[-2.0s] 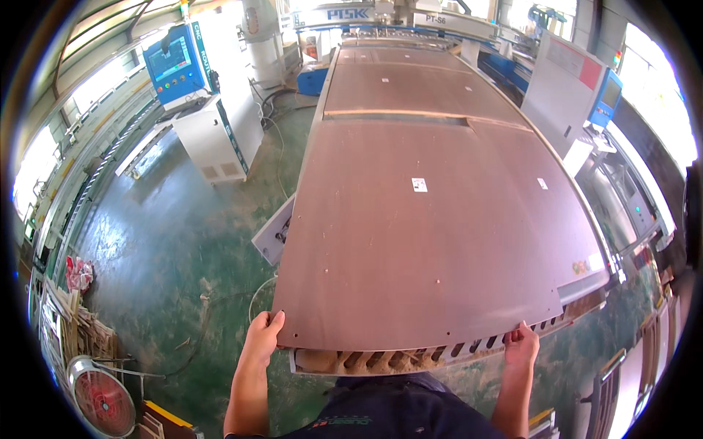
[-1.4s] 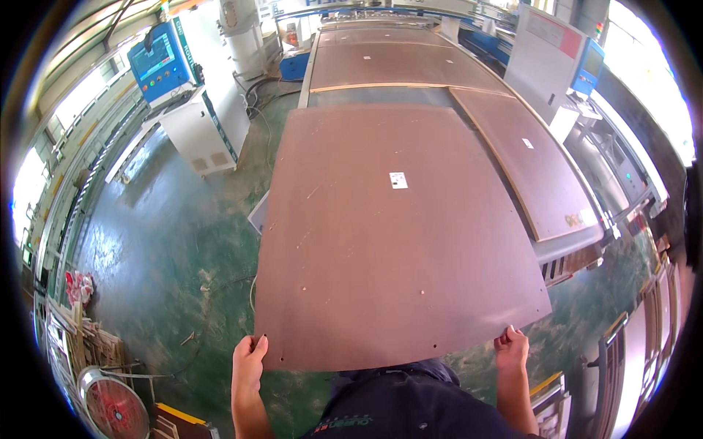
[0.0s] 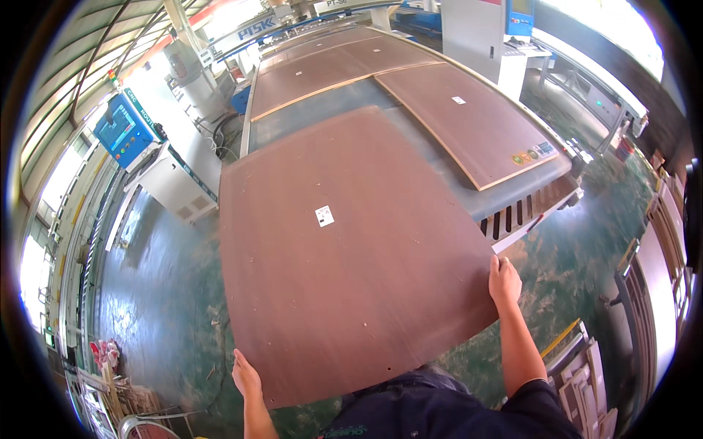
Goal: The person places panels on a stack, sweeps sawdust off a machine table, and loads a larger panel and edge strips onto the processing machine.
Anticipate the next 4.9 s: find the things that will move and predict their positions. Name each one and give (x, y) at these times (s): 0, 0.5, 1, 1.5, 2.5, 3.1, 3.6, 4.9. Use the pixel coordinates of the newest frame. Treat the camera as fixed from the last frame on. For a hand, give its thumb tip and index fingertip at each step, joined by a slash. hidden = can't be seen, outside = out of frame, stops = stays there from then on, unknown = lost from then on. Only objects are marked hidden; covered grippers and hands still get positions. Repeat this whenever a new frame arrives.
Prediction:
wide brown panel with white label: (346, 252) (341, 244) (361, 232) (377, 229) (478, 178) (637, 229) (650, 250) (655, 175)
left hand: (235, 351)/(244, 354) (223, 334)/(226, 338) (208, 253)/(215, 264) (245, 209)/(248, 220) (312, 79)/(313, 94) (610, 79)/(599, 79) (664, 160)/(653, 159) (649, 122)/(643, 121)
right hand: (498, 259)/(501, 263) (497, 266)/(498, 270) (492, 268)/(493, 272) (490, 270)/(491, 273) (549, 281)/(536, 286) (572, 371)/(560, 370) (575, 377)/(565, 375) (642, 251)/(635, 252)

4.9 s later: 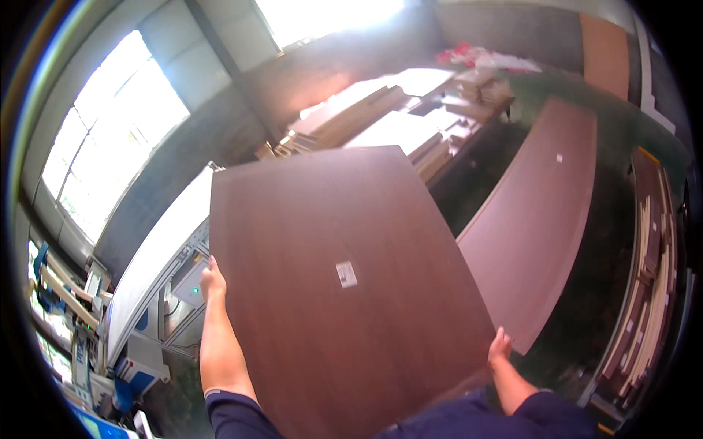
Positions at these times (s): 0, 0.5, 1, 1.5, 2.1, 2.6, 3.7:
wide brown panel with white label: (346, 280) (344, 209) (366, 183) (387, 197) (374, 170) (379, 167) (382, 174)
left hand: (215, 253)/(216, 268) (262, 173)/(261, 187) (316, 146)/(313, 157) unknown
right hand: (504, 326)/(497, 334) (463, 289)/(462, 298) (437, 273)/(432, 288) (424, 256)/(419, 273) (386, 234)/(382, 251) (374, 231)/(385, 238) (365, 233)/(381, 239)

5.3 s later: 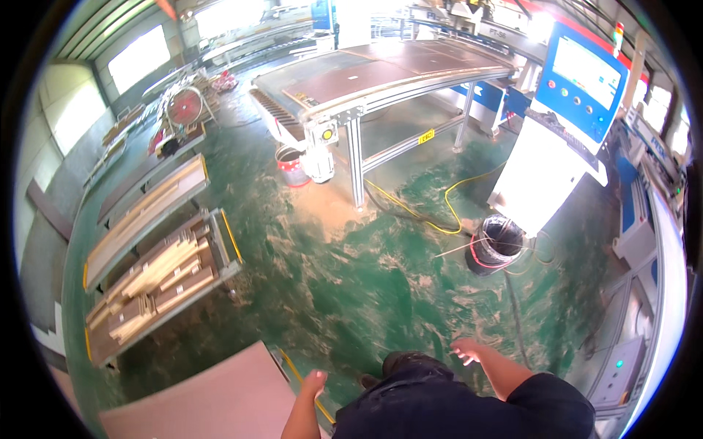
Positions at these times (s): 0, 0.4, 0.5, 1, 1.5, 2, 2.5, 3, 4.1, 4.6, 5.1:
narrower brown panel with round colorful stickers: (346, 80) (346, 80) (346, 80) (346, 80) (346, 80) (343, 80) (332, 85) (301, 103) (297, 109) stops
left hand: (330, 375)/(327, 377) (298, 318)/(297, 323) (288, 351)/(287, 354) (259, 295)/(260, 296) (263, 122)/(264, 124) (299, 94)/(299, 93) (291, 105)/(291, 104) (270, 110)/(271, 117) (273, 110)/(274, 117) (272, 111)/(275, 119) (278, 104)/(285, 113)
right hand: (454, 350)/(452, 349) (404, 322)/(408, 327) (384, 275)/(384, 275) (302, 153)/(306, 149) (330, 123)/(344, 120) (333, 125)/(345, 124) (321, 134)/(331, 137) (293, 148)/(300, 150) (277, 171)/(279, 173) (280, 181)/(272, 184) (263, 179)/(259, 184)

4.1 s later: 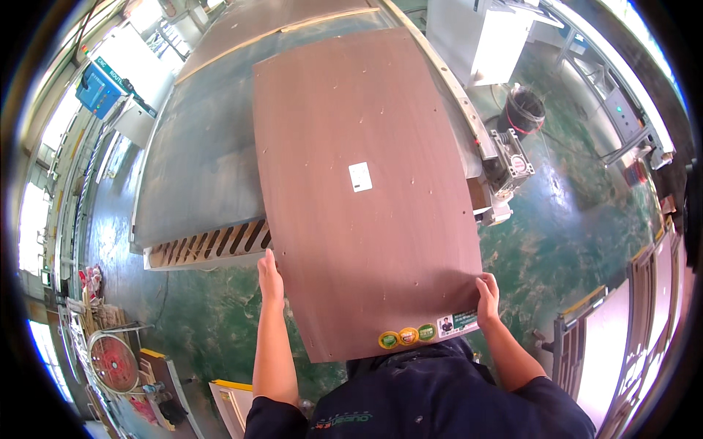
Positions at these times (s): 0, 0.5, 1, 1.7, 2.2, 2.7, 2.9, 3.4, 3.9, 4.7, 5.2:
narrower brown panel with round colorful stickers: (365, 192) (365, 203) (418, 197) (620, 284) (641, 305) (654, 250) (659, 226) (670, 195) (676, 212) (672, 264) (669, 275)
left hand: (268, 252)/(276, 256) (271, 255)/(279, 258) (291, 233)/(300, 228) (540, 193)/(533, 188) (609, 217)/(597, 226) (619, 190)/(612, 200) (622, 170)/(616, 179) (638, 148)/(631, 152) (655, 173)/(650, 178) (666, 240)/(660, 236) (664, 260)/(660, 253)
right hand: (477, 279)/(476, 276) (490, 278)/(479, 292) (493, 303)/(477, 313) (508, 385)/(498, 380) (532, 386)/(523, 379) (584, 346)/(576, 340) (605, 318)/(597, 314) (639, 267)/(632, 265) (649, 270)/(644, 267) (648, 281)/(643, 279) (651, 270)/(645, 268)

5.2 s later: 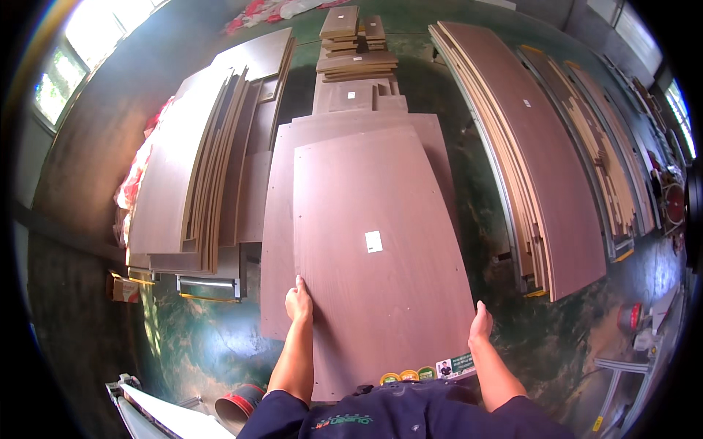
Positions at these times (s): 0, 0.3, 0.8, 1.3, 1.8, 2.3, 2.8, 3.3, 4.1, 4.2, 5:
narrower brown panel with round colorful stickers: (376, 252) (366, 239) (351, 219) (351, 223) (359, 236) (378, 240) (378, 240) hidden hidden hidden hidden
left hand: (300, 277)/(304, 296) (292, 257)/(294, 274) (291, 271)/(276, 276) (299, 304)/(285, 303) (340, 329)/(326, 313) (364, 361)/(356, 357) (447, 352)/(449, 340) (531, 323)/(524, 321) (566, 284)/(562, 280) (573, 282)/(568, 278) (626, 267)/(621, 265)
right hand: (483, 301)/(473, 306) (468, 299)/(460, 305) (431, 309)/(440, 307) (413, 322)/(435, 304) (427, 343)/(435, 329) (466, 404)/(462, 403) (488, 397)/(484, 392) (542, 403)/(538, 401) (619, 352)/(618, 352) (631, 340)/(631, 340) (652, 348)/(652, 349)

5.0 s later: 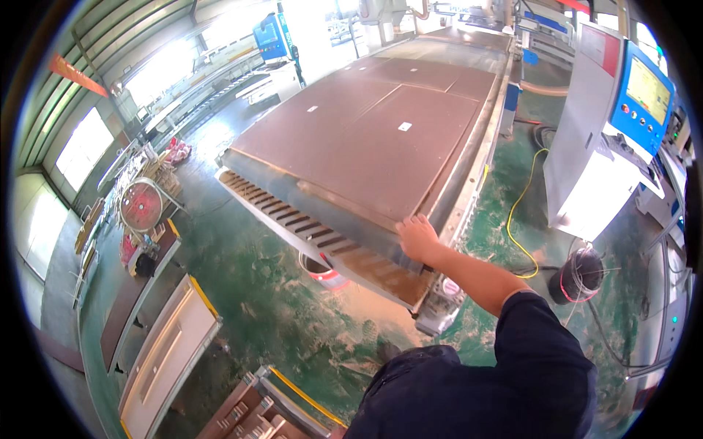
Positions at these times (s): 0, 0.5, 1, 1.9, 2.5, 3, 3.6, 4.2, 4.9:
long thin wooden offcut with side arms: (423, 209) (429, 204) (486, 142) (448, 130) (425, 137) (437, 145) (447, 149) (430, 177) (417, 226)
left hand: (341, 419)/(342, 419) (305, 375)/(307, 376) (299, 352)/(304, 355) (316, 238)/(331, 237) (352, 159)/(345, 160) (375, 171)/(360, 164) (397, 186)/(386, 167) (368, 264)/(355, 242) (328, 345)/(324, 337)
right hand: (405, 239)/(404, 232) (434, 213)/(425, 193) (483, 186)/(476, 155) (419, 164)/(421, 139) (377, 182)/(379, 162) (427, 169)/(427, 173) (427, 179)/(431, 179) (405, 234)/(410, 228) (372, 298)/(381, 291)

